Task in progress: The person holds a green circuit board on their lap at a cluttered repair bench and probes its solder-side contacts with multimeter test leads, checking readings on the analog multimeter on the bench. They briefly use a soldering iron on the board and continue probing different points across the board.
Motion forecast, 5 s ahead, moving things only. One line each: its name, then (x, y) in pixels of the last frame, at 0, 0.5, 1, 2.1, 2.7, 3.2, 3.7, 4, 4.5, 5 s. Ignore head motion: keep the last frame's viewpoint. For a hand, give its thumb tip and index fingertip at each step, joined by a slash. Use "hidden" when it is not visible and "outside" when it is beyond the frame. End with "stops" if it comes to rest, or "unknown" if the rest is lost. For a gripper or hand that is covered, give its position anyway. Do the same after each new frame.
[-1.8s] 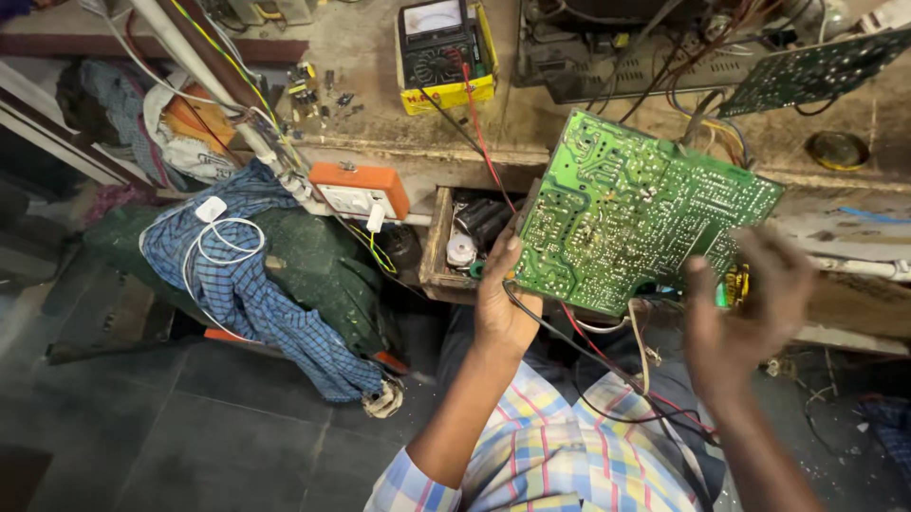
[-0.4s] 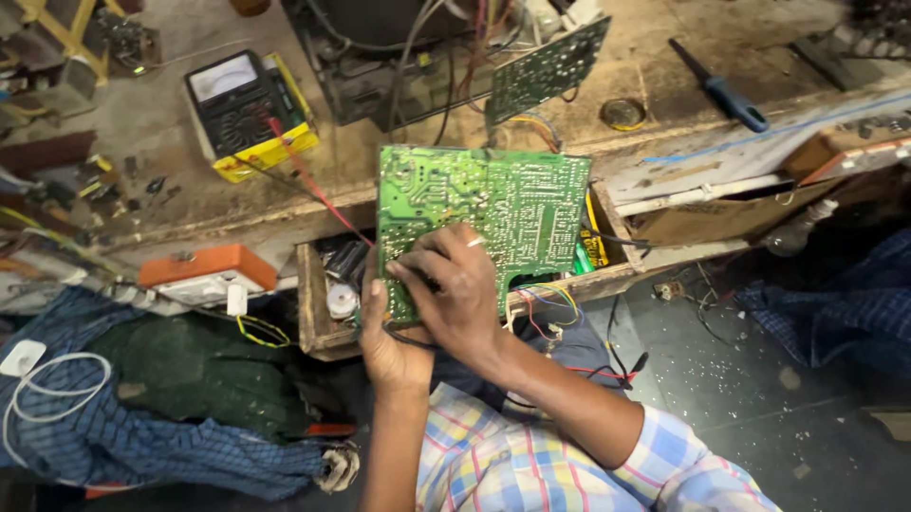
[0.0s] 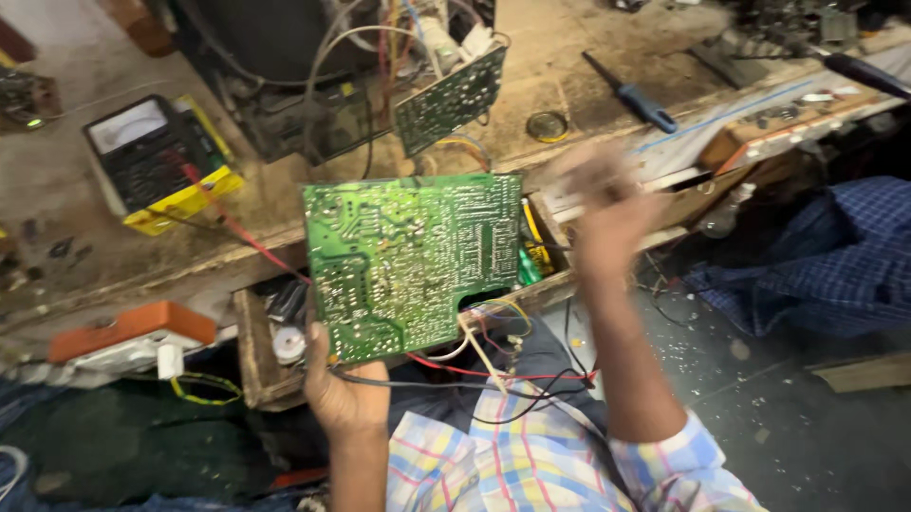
large green circuit board: (413, 263) (419, 254) (419, 253) (419, 248) stops
black-handled soldering iron: (860, 71) (845, 43) hidden (687, 74) (678, 76) (679, 94) (672, 93) (663, 91) (673, 85) (685, 114)
left hand: (317, 330)/(318, 284) (326, 319)/(321, 276) (329, 319)/(326, 277) (329, 316)/(325, 275) (330, 312)/(325, 268) (329, 314)/(325, 271) (329, 314)/(324, 269) (327, 314)/(323, 272) (323, 317)/(321, 273) (325, 321)/(317, 277)
right hand: (581, 157)/(593, 159) (884, 36)/(870, 46) (882, 41)/(869, 50) (713, 71)/(708, 75) (707, 74)/(705, 78) (714, 85)/(717, 92) (711, 84)/(713, 91) (702, 82)/(707, 83) (717, 70)/(718, 80) (736, 100)/(729, 131)

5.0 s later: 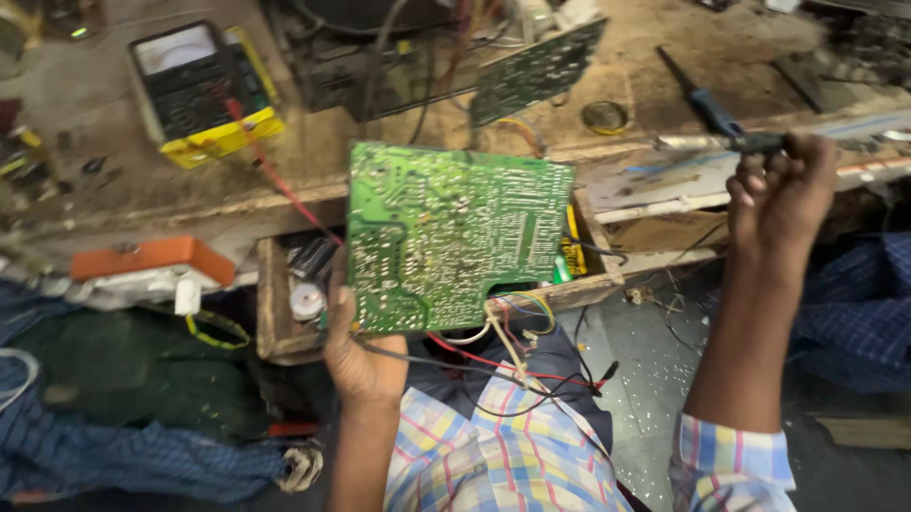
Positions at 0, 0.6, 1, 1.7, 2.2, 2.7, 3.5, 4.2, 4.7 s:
large green circuit board: (455, 235) (443, 233) (434, 236) (430, 238) (435, 237) (440, 237) (452, 236) stops
black-handled soldering iron: (754, 142) (491, 276) (481, 274) (477, 278) (479, 275) (481, 273) (474, 326) (486, 295) (482, 282)
right hand: (809, 136)/(794, 167) (543, 272)/(541, 263) (530, 277)/(531, 265) (527, 282)/(530, 272) (527, 276)/(527, 267) (532, 271)/(531, 265) (490, 341)/(504, 314) (524, 311)/(538, 289) (526, 283)/(529, 272)

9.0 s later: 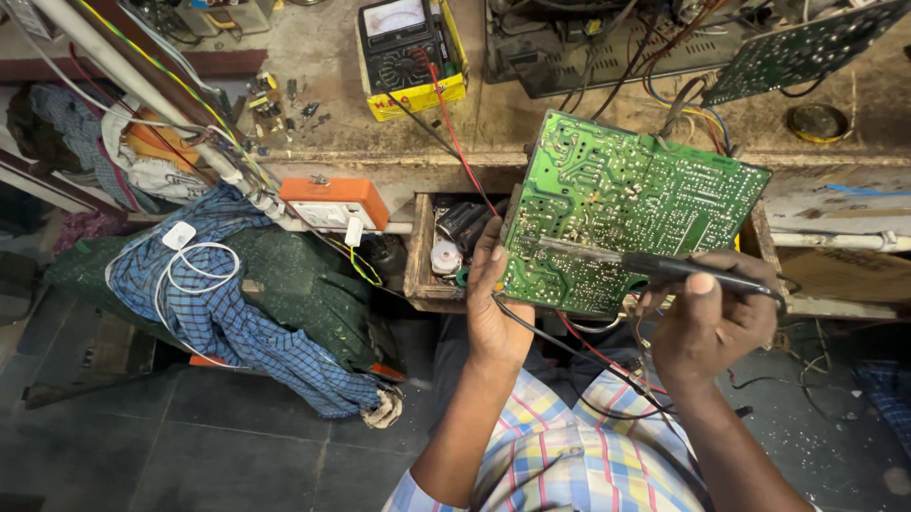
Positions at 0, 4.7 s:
large green circuit board: (628, 216) (647, 226)
left hand: (497, 253)/(499, 219) (512, 265)/(497, 231)
right hand: (706, 275)/(706, 266) (901, 361)/(870, 338)

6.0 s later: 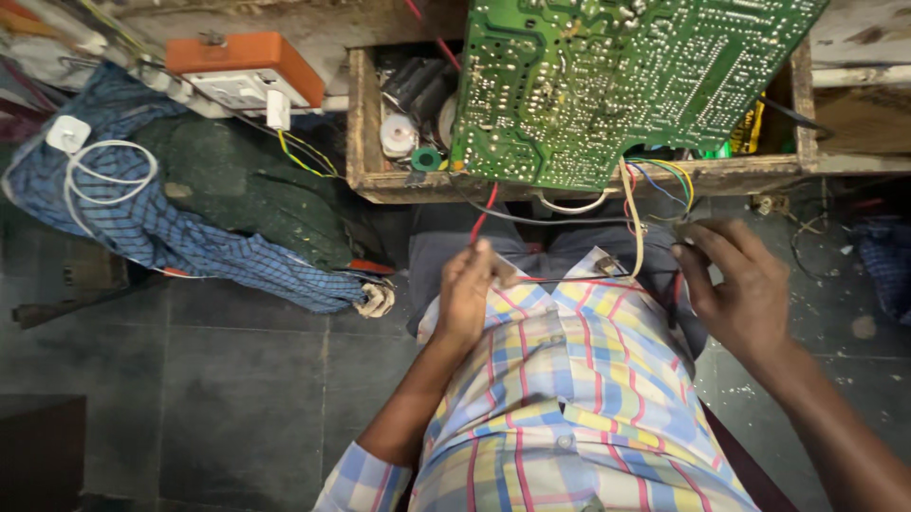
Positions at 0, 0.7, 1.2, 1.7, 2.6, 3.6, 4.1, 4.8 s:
red multimeter probe with lead: (679, 284) (650, 324) (721, 354) (453, 402) (584, 289) (534, 194) (518, 174) (517, 171)
black multimeter probe with lead: hidden hidden hidden (481, 460) (416, 296) (319, 160) (379, 152) (385, 155)
left hand: (479, 248)/(494, 274) (419, 247)/(431, 270) (438, 265)/(419, 239) (534, 367)/(562, 335) (372, 324)/(431, 305) (336, 153)/(334, 150) (384, 145)/(404, 110) (388, 151)/(408, 116)
right hand: (679, 258)/(681, 242) (626, 342)/(612, 316) (686, 411)/(651, 339) (434, 431)/(406, 402) (504, 283)/(498, 226) (473, 167)/(469, 156) (460, 146)/(454, 130) (459, 140)/(454, 127)

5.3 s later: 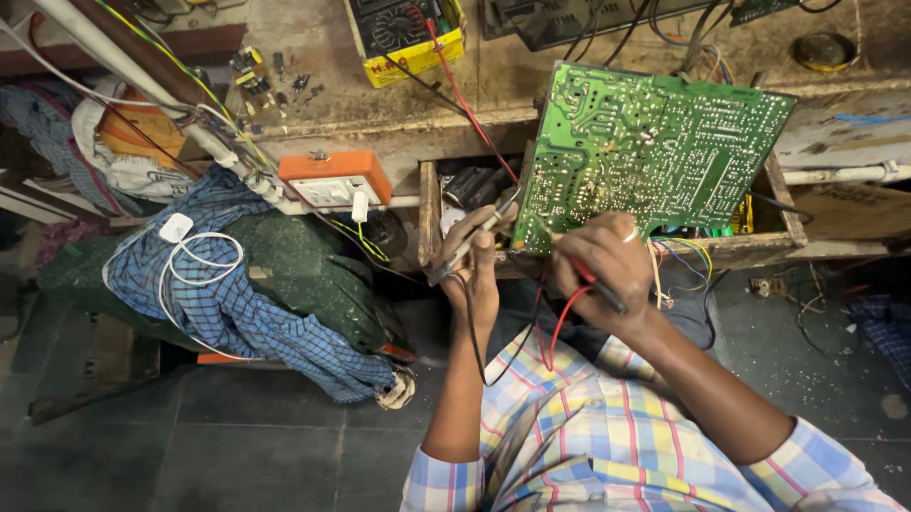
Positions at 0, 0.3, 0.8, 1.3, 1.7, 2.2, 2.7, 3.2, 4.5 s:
red multimeter probe with lead: (588, 274) (608, 261) (594, 256) (596, 255) (595, 254) (594, 250) (599, 249) (600, 250) (630, 251)
black multimeter probe with lead: (474, 238) (478, 251) (488, 251) stops
left hand: (490, 233)/(490, 212) (507, 236)/(500, 217) (522, 234)/(514, 215) (527, 234)/(520, 216) stops
right hand: (559, 248)/(558, 238) (574, 236)/(578, 225) (565, 236)/(566, 218) (566, 236)/(568, 217) (566, 235)/(567, 216) (565, 231)/(568, 214) (568, 230)/(571, 214) (567, 229)/(570, 213) (592, 224)/(597, 219)

